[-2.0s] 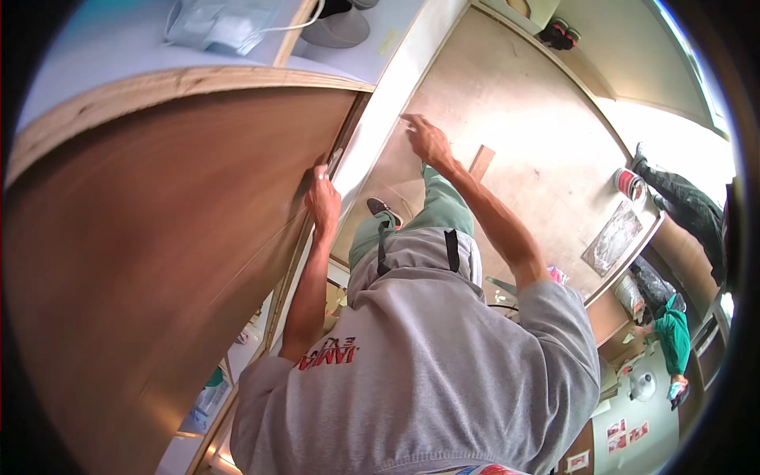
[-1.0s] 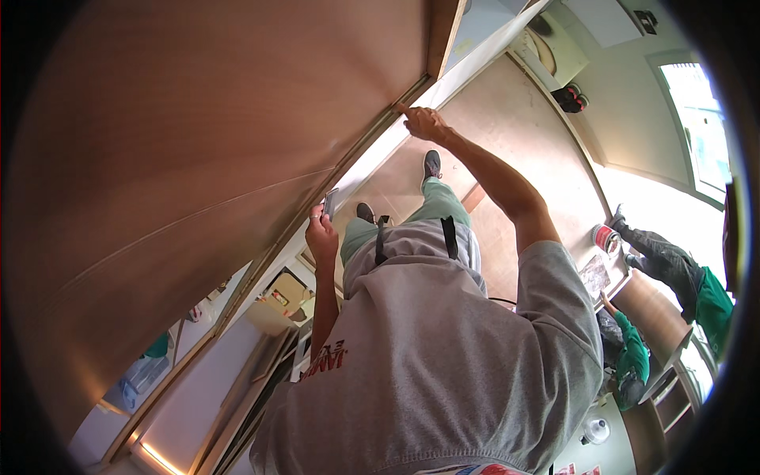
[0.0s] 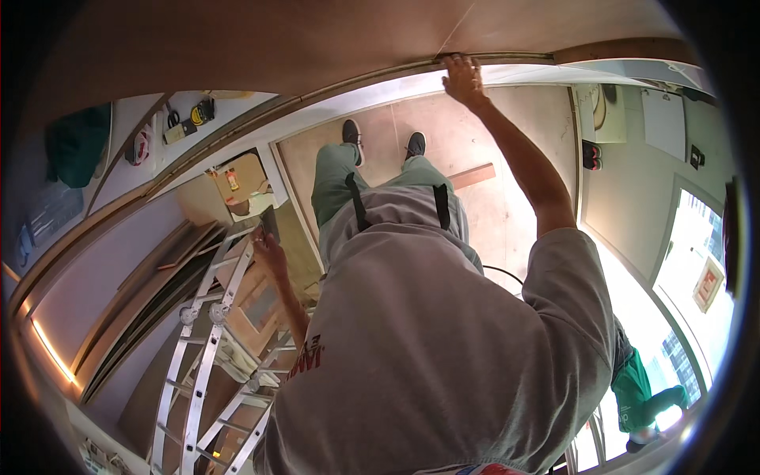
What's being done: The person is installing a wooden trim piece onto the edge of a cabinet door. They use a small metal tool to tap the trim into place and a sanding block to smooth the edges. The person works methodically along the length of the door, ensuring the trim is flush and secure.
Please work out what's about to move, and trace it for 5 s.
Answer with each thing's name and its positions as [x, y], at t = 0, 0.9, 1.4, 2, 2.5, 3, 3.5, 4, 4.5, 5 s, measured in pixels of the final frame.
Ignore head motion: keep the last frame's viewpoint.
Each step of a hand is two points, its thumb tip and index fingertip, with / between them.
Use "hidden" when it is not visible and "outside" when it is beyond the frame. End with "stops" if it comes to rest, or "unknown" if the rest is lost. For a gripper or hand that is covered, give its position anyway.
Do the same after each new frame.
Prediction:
dark gray sanding block: [270, 223] [340, 77] [360, 68] [364, 70] [386, 61] [410, 56] [393, 63] [405, 59] stops
left hand: [268, 234]/[260, 226] [323, 89]/[330, 78] [346, 76]/[356, 65] [350, 79]/[364, 68] [374, 69]/[386, 60] [390, 67]/[404, 57] [380, 68]/[395, 59] [389, 69]/[404, 58] [381, 69]/[397, 59] [382, 69]/[397, 60]
right hand: [445, 77]/[446, 58] [396, 81]/[398, 64] [404, 93]/[404, 84] [425, 207]/[425, 204] [437, 197]/[437, 193] [430, 207]/[429, 203] [436, 204]/[436, 200] [435, 208]/[434, 204] [435, 201]/[435, 198] [437, 201]/[435, 198]

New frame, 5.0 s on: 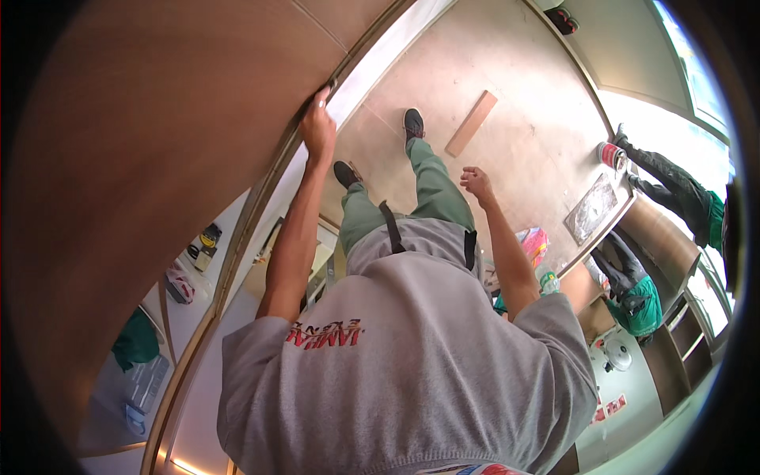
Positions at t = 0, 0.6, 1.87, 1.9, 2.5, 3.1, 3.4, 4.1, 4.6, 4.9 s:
dark gray sanding block: [329, 87] [330, 80] [266, 230] [265, 230] [260, 196] [274, 178] [282, 165] [284, 164] [290, 154] [286, 153]
left hand: [321, 106]/[326, 88] [324, 98]/[328, 81] [273, 242]/[264, 231] [271, 241]/[262, 231] [263, 209]/[259, 196] [279, 193]/[278, 180] [285, 184]/[283, 168] [287, 182]/[285, 165] [290, 170]/[290, 154] [287, 170]/[285, 154]
right hand: [466, 173]/[463, 170] [465, 173]/[463, 170] [324, 126]/[311, 114] [321, 132]/[308, 119] [294, 181]/[284, 173] [391, 188]/[391, 181] [403, 190]/[403, 183] [425, 193]/[427, 184] [431, 208]/[432, 200] [425, 209]/[425, 202]

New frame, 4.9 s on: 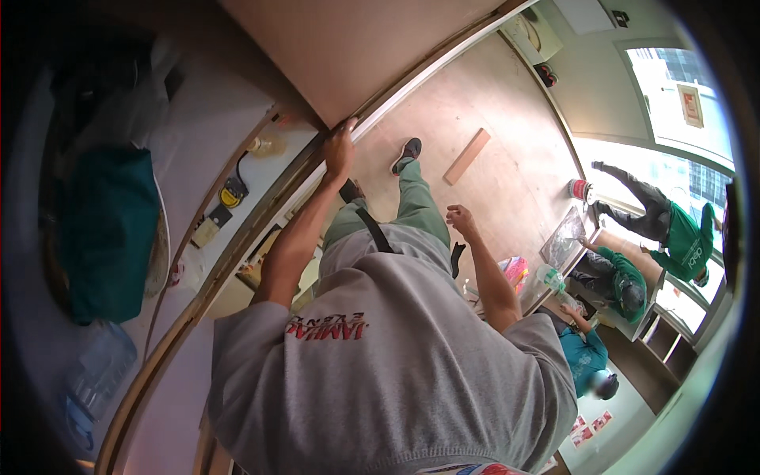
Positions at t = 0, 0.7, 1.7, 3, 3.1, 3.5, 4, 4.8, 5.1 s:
dark gray sanding block: [350, 121] [332, 140] [270, 224] [315, 165] [295, 186] [300, 180] [299, 313] [353, 310] [323, 328]
left hand: [344, 139]/[350, 121] [327, 160]/[334, 141] [272, 236]/[267, 223] [315, 179]/[317, 166] [293, 201]/[295, 189] [302, 195]/[302, 177] [306, 315]/[298, 312] [352, 314]/[344, 311] [324, 332]/[316, 329]
right hand: [449, 212]/[446, 208] [445, 204]/[443, 200] [335, 168]/[325, 154] [373, 190]/[368, 186] [375, 187]/[370, 184] [356, 167]/[347, 161] [327, 163]/[322, 147] [305, 177]/[294, 165] [310, 190]/[300, 172]

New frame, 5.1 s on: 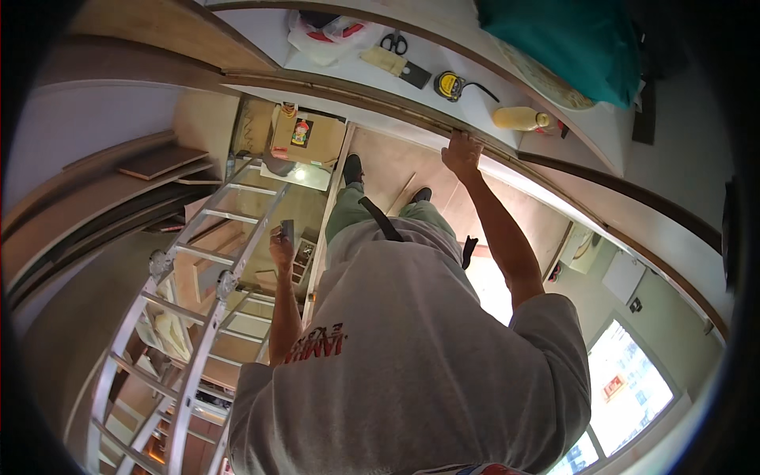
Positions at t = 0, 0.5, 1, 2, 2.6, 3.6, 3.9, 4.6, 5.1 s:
dark gray sanding block: [287, 232] [265, 212] [268, 215] [274, 238] [279, 235] [292, 245] stops
left hand: [283, 235]/[281, 225] [263, 218]/[260, 207] [266, 220]/[263, 210] [271, 243]/[267, 233] [278, 243]/[274, 234] [289, 250]/[284, 242] stops
right hand: [443, 149]/[453, 134] [354, 120]/[359, 101] [319, 115]/[325, 97] [281, 106]/[290, 86] [218, 101]/[216, 78] [221, 95]/[228, 79] [238, 98]/[247, 82] [226, 95]/[234, 82] [222, 93]/[230, 80]

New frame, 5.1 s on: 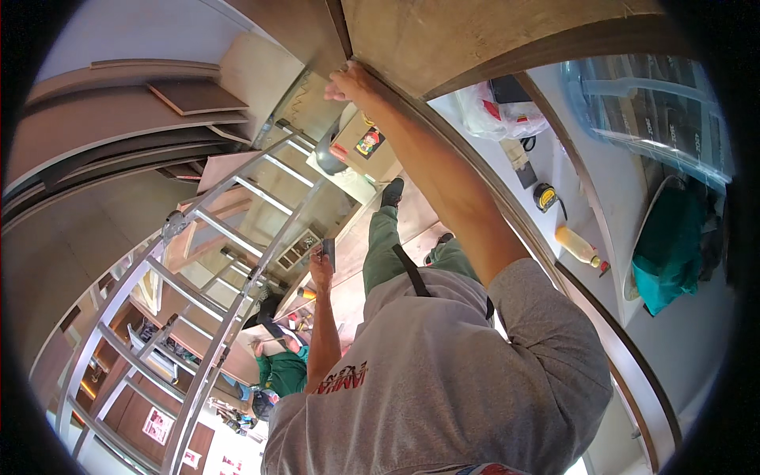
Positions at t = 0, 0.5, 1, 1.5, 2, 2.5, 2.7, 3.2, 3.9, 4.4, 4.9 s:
dark gray sanding block: [328, 252] [327, 247] [330, 253] [324, 248] [329, 237] [446, 208] [492, 226] [521, 225] [509, 207] [482, 183] [482, 185]
left hand: [325, 256]/[322, 247] [324, 250]/[321, 240] [325, 258]/[324, 247] [321, 252]/[319, 242] [325, 242]/[321, 231] [439, 209]/[447, 199] [474, 204]/[488, 189] [469, 186]/[480, 176] [404, 279]/[402, 270] [371, 278]/[371, 272] [350, 266]/[349, 262]
right hand: [332, 76]/[343, 64] [345, 79]/[349, 68] [343, 85]/[352, 72] [355, 92]/[359, 75] [362, 120]/[360, 99] [442, 218]/[438, 190] [492, 240]/[498, 221] [523, 236]/[526, 222] [509, 217]/[510, 205] [487, 202]/[486, 189] [487, 199]/[486, 190]

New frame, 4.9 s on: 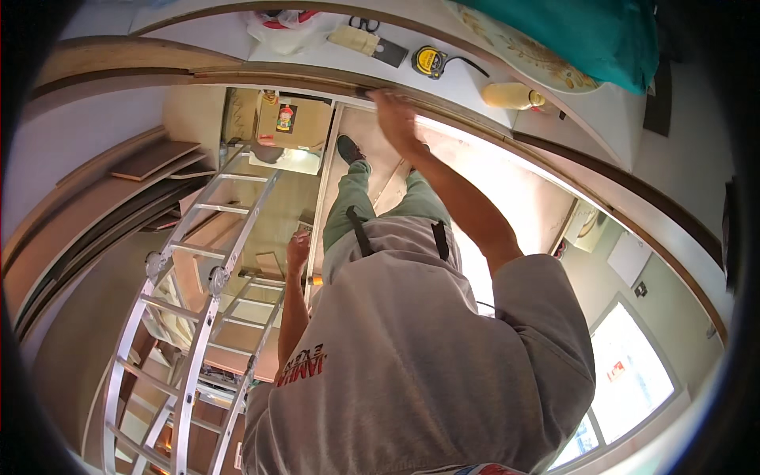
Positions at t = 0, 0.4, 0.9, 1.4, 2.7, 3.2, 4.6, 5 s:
dark gray sanding block: [368, 94] [355, 92] [395, 99] [414, 105] [502, 181] [506, 168] [459, 122] [461, 121]
left hand: [306, 236]/[306, 232] [294, 227]/[294, 222] [295, 222]/[296, 217] [305, 225]/[304, 221] [443, 130]/[450, 115] [450, 129]/[458, 119] [314, 189]/[316, 180] [276, 178]/[276, 172]
right hand: [383, 105]/[377, 97] [370, 102]/[363, 91] [402, 111]/[397, 100] [411, 122]/[412, 103] [502, 184]/[505, 177] [507, 173]/[511, 166] [460, 134]/[455, 120] [465, 133]/[459, 119]

